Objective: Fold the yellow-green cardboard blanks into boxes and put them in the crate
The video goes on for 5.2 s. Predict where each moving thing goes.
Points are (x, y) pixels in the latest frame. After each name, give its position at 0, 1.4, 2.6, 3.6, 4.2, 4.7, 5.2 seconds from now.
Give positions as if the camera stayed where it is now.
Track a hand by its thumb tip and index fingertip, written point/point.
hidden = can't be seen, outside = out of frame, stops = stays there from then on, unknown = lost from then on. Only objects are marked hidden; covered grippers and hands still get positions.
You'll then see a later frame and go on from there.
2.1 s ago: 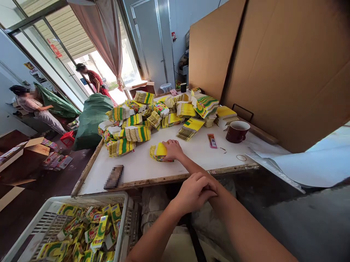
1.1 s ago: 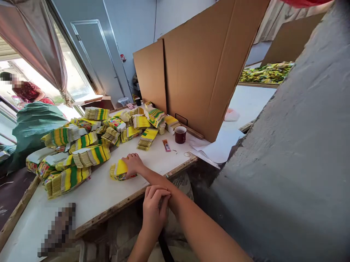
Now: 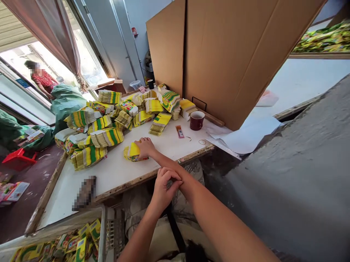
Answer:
left hand: (180, 180)/(180, 181) (182, 184)/(179, 184) (179, 178)/(181, 175) (177, 172)/(181, 171) (176, 174)/(183, 174) (175, 175)/(177, 180) (175, 176)/(180, 177)

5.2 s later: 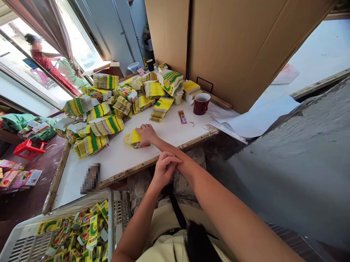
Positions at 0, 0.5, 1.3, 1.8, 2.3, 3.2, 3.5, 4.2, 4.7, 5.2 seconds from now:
left hand: (176, 162)/(181, 163) (176, 161)/(182, 165) (176, 161)/(178, 158) (177, 161)/(181, 159) (178, 162)/(182, 160) (179, 162)/(181, 164) (179, 162)/(180, 166) (173, 151)/(175, 153) (177, 147)/(181, 144) (191, 136)/(187, 138)

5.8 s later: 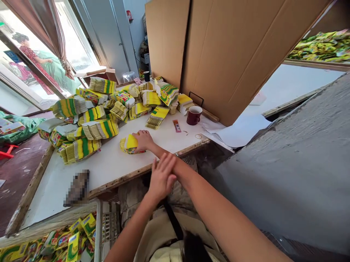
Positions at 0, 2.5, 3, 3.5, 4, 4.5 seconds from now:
stack of yellow-green cardboard blanks: (130, 143) (142, 159) (136, 150) (145, 152) (139, 154) (141, 153)
left hand: (177, 176)/(177, 158) (133, 167)/(136, 156) (137, 162)/(122, 140) (148, 162)/(140, 141) (123, 147)/(124, 142) (111, 150)/(118, 143)
right hand: (135, 152)/(133, 134) (137, 146)/(136, 155) (144, 159)/(132, 142) (149, 159)/(142, 139) unknown

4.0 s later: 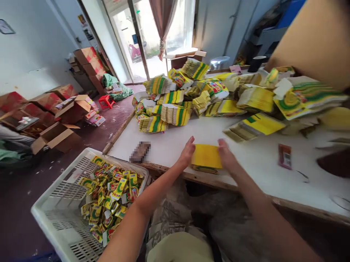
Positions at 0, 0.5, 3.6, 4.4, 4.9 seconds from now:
stack of yellow-green cardboard blanks: (206, 158) (207, 157) (201, 154) (213, 151) (219, 153)
left hand: (193, 141)/(192, 135) (178, 136)/(185, 132) (208, 165)/(183, 146) (219, 169)/(193, 141) (218, 171)/(197, 140)

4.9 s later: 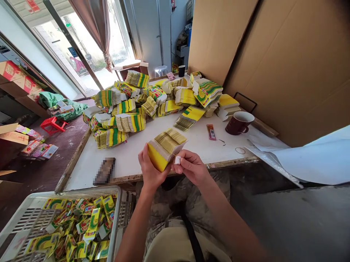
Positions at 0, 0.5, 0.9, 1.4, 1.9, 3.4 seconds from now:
stack of yellow-green cardboard blanks: (166, 148) (168, 150) (168, 151) (166, 153) (168, 156) (170, 162)
left hand: (171, 163)/(147, 144) (169, 165)/(150, 144) (167, 165)/(151, 145) (164, 165)/(152, 146) (164, 166)/(158, 148) (166, 173)/(163, 156)
right hand: (181, 159)/(178, 164) (179, 161)/(167, 154) (176, 152)/(168, 151) (180, 154)/(173, 150) (179, 152)/(176, 152) (185, 153)/(184, 158)

